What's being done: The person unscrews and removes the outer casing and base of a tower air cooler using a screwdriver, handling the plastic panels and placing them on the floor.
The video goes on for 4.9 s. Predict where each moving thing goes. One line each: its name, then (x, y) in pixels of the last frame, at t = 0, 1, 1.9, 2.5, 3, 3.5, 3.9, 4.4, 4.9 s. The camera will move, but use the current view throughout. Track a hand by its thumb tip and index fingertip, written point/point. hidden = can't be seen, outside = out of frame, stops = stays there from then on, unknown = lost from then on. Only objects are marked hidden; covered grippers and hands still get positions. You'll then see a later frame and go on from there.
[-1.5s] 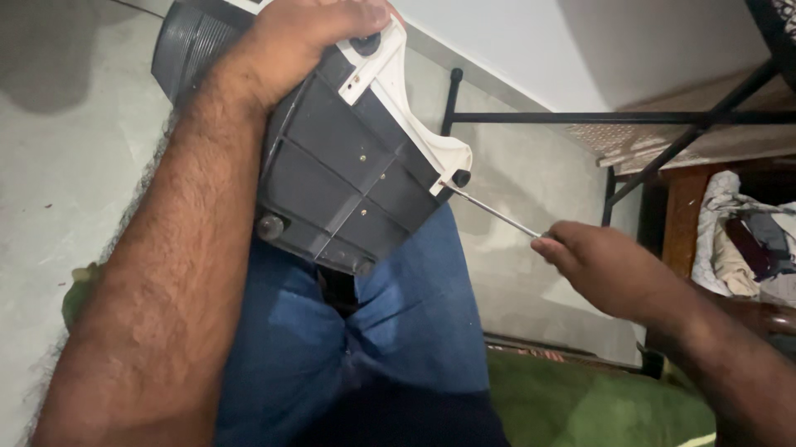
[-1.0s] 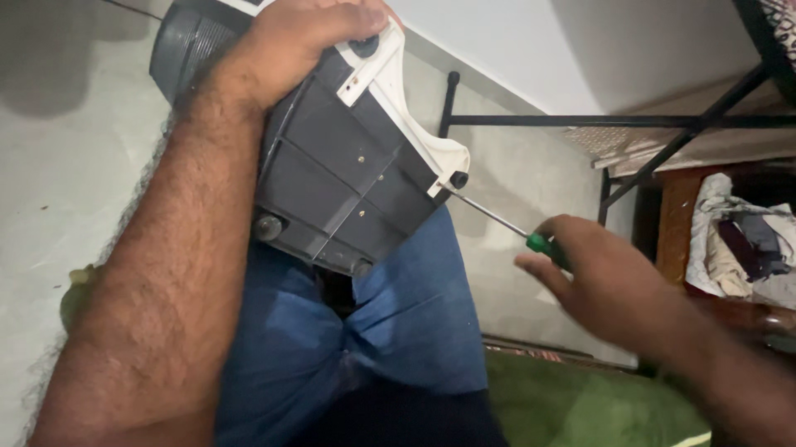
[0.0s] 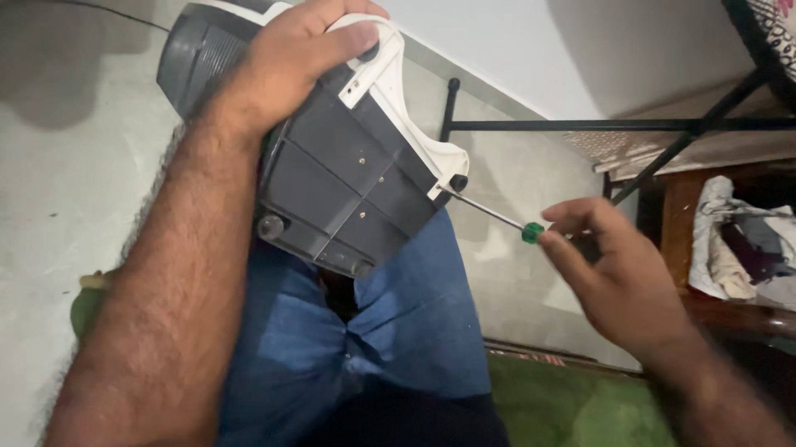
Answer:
grey and white tower air cooler: (330, 147) (367, 140) (363, 147) (362, 150) (366, 157) (367, 148) stops
green-handled screwdriver: (527, 230) (580, 228) (555, 242) (547, 238) (551, 236) (577, 210) (583, 236) (560, 255) (552, 243)
left hand: (367, 33)/(382, 28) (392, 45)/(393, 6) (383, 51)/(387, 7) (383, 56)/(383, 13) (390, 61)/(391, 16) (390, 53)/(389, 8) (391, 59)/(390, 14) stops
right hand: (543, 240)/(550, 223) (676, 259)/(604, 241) (674, 283)/(625, 272) (696, 279)/(624, 281) (682, 278)/(615, 261) (683, 257)/(587, 250) (679, 244)/(585, 257) (676, 316)/(594, 286) (637, 276)/(584, 276)

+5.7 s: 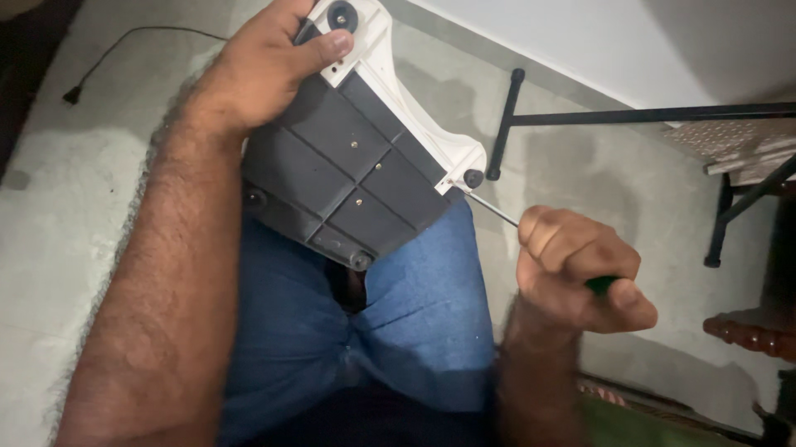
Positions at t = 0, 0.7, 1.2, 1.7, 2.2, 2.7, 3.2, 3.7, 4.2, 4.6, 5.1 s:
grey and white tower air cooler: (348, 139) (351, 149) (348, 147) (325, 147) stops
green-handled screwdriver: (535, 236) (540, 239) (551, 234) (547, 252) (558, 261) (560, 255) (558, 260) (563, 265) (564, 258) stops
left hand: (343, 41)/(347, 23) (354, 49)/(353, 36) (351, 51)/(343, 31) (558, 286)/(589, 234) (565, 284)/(576, 272) (572, 283)/(585, 266) (569, 289)/(575, 272) (574, 293)/(580, 274) (567, 284)/(584, 261) (563, 286)/(578, 265) (563, 273)/(570, 259)
right hand: (625, 289)/(577, 281) (588, 253)/(591, 250) (576, 260)/(590, 245) (567, 293)/(589, 256) (599, 294)/(616, 297) (617, 295)/(631, 280) (610, 308)/(632, 275) (608, 308)/(635, 278) (617, 300)/(646, 274) (611, 293)/(631, 276) (611, 292)/(629, 269)

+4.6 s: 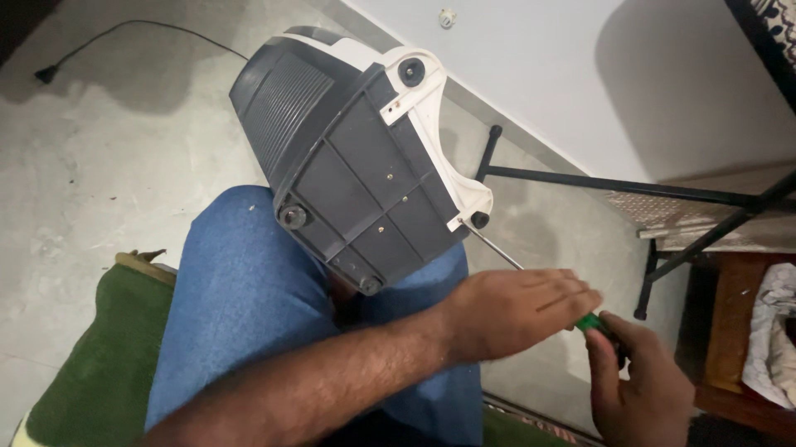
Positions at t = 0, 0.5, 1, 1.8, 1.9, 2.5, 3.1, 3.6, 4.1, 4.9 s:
green-handled screwdriver: (557, 297) (554, 292) (556, 292) (556, 288) (558, 285) (564, 277) (565, 278) (571, 284) (574, 277) (583, 299)
left hand: (568, 316)/(584, 300) (564, 306)/(573, 294) (562, 308)/(569, 297) (566, 307)/(578, 292) (565, 306)/(579, 291) (569, 292)/(575, 280) (575, 291)/(579, 281) (584, 303)/(587, 292) (586, 294)/(593, 281) (610, 308)/(617, 305)
right hand: (590, 333)/(608, 320) (590, 332)/(606, 313) (587, 332)/(609, 314) (585, 309)/(600, 303) (583, 312)/(598, 302) (609, 306)/(614, 310) (620, 307)/(625, 296) (621, 303)/(628, 302) (623, 297)/(639, 291) (589, 254)/(571, 241)

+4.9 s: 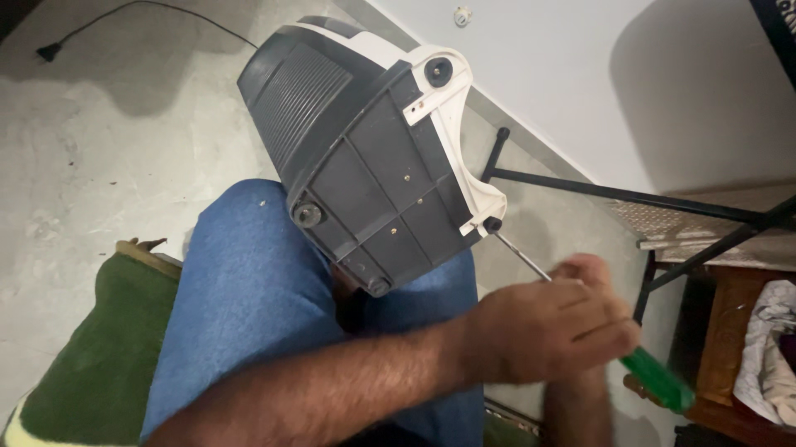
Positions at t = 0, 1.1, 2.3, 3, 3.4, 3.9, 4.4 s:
grey and white tower air cooler: (372, 153) (372, 153) (372, 153) (389, 133) (387, 135) (389, 138) (386, 142)
green-handled screwdriver: (588, 319) (476, 169) (539, 206) (567, 189) (569, 175) (578, 168) (596, 127)
left hand: (615, 329)/(623, 327) (487, 169)/(474, 148) (540, 218)/(546, 197) (431, 30)/(420, 6) (433, 59)/(413, 41) (437, 65)/(420, 47) (430, 70)/(415, 56)
right hand: (590, 274)/(572, 259) (507, 240)/(511, 230) (629, 247)/(609, 207) (585, 227)/(600, 185) (591, 208)/(600, 165) (596, 199)/(601, 157) (593, 144)/(651, 159)

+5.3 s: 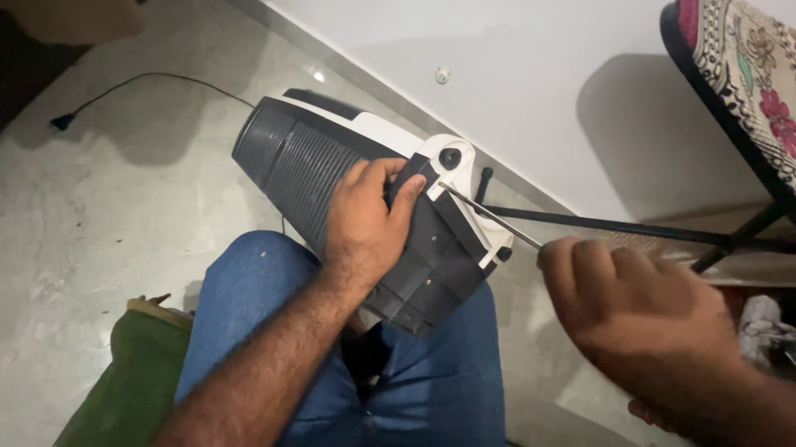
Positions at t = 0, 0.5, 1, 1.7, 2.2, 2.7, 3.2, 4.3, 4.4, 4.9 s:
green-handled screwdriver: (539, 247) (555, 234) (544, 231) (554, 227) (572, 198) (563, 224) (575, 206) (578, 203) (581, 201) (584, 193)
right hand: (587, 286)/(589, 260) (568, 250)/(587, 268) (553, 282)/(599, 274) (609, 257)/(591, 221) (583, 196)/(623, 227) (578, 256)/(600, 226) (579, 222)/(628, 237) (587, 230)/(637, 238) (589, 212)/(640, 243) (589, 225)/(626, 205)

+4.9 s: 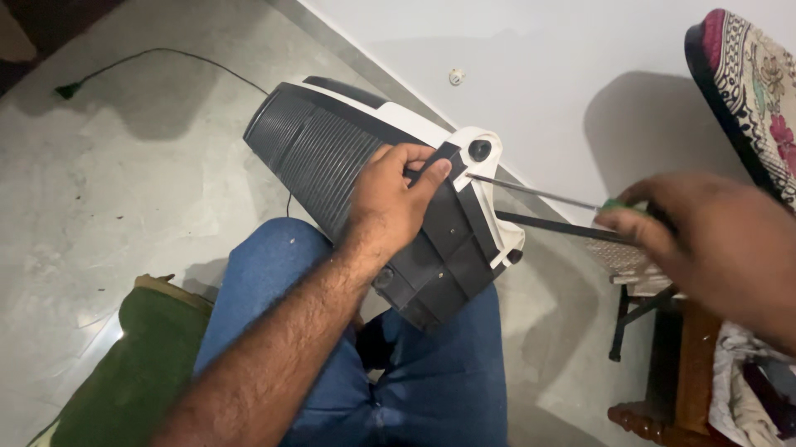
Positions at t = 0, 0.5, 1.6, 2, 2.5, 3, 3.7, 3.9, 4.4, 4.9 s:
grey and white tower air cooler: (388, 196) (390, 196) (397, 199) (371, 194) stops
green-handled screwdriver: (595, 209) (596, 218) (601, 214) (587, 224) (586, 232) (590, 242) (581, 233) (583, 234) (583, 235) (594, 226)
left hand: (444, 167)/(430, 160) (445, 167)/(431, 161) (450, 165)/(434, 151) (578, 240)/(593, 205) (576, 235)/(579, 217) (606, 257)/(611, 239) (605, 250)/(602, 238) (606, 263)/(617, 231) (606, 261)/(615, 233) (616, 242)/(618, 229)
right hand: (598, 237)/(631, 224) (623, 255)/(618, 216) (610, 248)/(647, 231) (600, 252)/(630, 239) (653, 259)/(664, 268) (620, 268)/(648, 256) (637, 255)/(644, 244) (625, 263)/(645, 251) (640, 253)/(637, 260) (671, 233)/(669, 238)

